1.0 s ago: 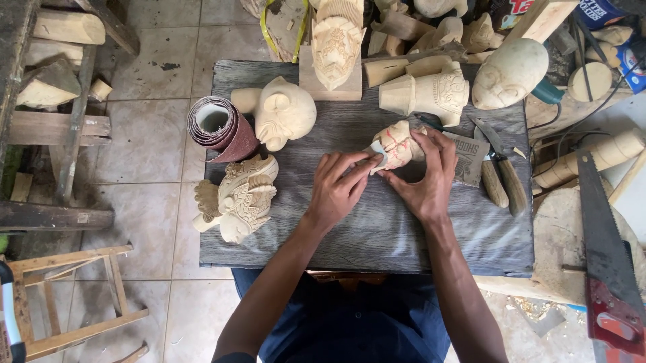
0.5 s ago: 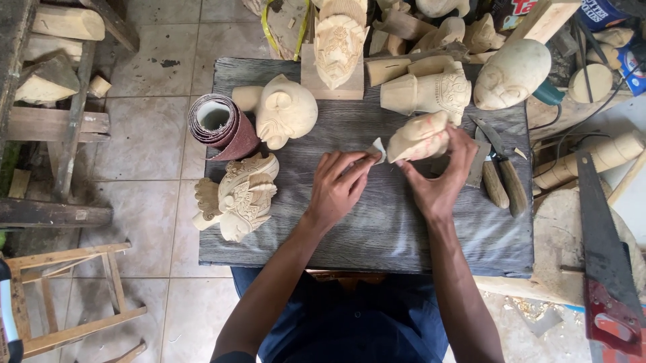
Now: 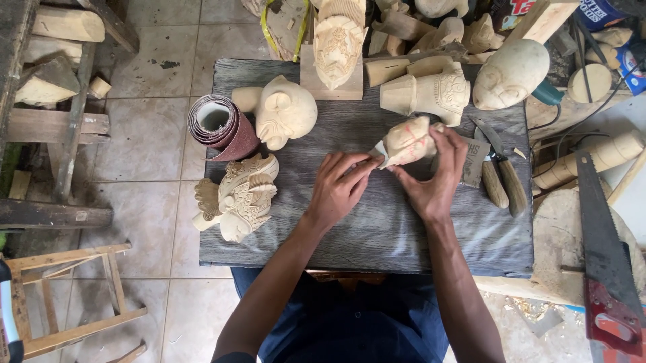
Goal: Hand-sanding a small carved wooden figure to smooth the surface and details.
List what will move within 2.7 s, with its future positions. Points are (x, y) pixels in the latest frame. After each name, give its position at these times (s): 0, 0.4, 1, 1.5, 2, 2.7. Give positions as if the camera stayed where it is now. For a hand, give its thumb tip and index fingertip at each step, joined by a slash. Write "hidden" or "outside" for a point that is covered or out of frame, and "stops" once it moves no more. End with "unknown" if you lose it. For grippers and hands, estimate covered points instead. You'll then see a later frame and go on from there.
small carved wooden head with red markings: (408, 141) (404, 142) (417, 139) (410, 141) (393, 149) (401, 145)
small folded piece of sandpaper: (380, 151) (375, 148) (380, 151) (378, 152) (370, 143) (372, 144)
left hand: (367, 166)/(379, 162) (364, 164)/(375, 157) (365, 166)/(376, 161) (366, 166)/(377, 163) (360, 162)/(370, 152) (365, 166)/(370, 152)
right hand: (389, 165)/(432, 128) (385, 167)/(427, 128) (395, 160)/(446, 125) (389, 165)/(435, 128) (380, 173)/(416, 133) (386, 171)/(426, 131)

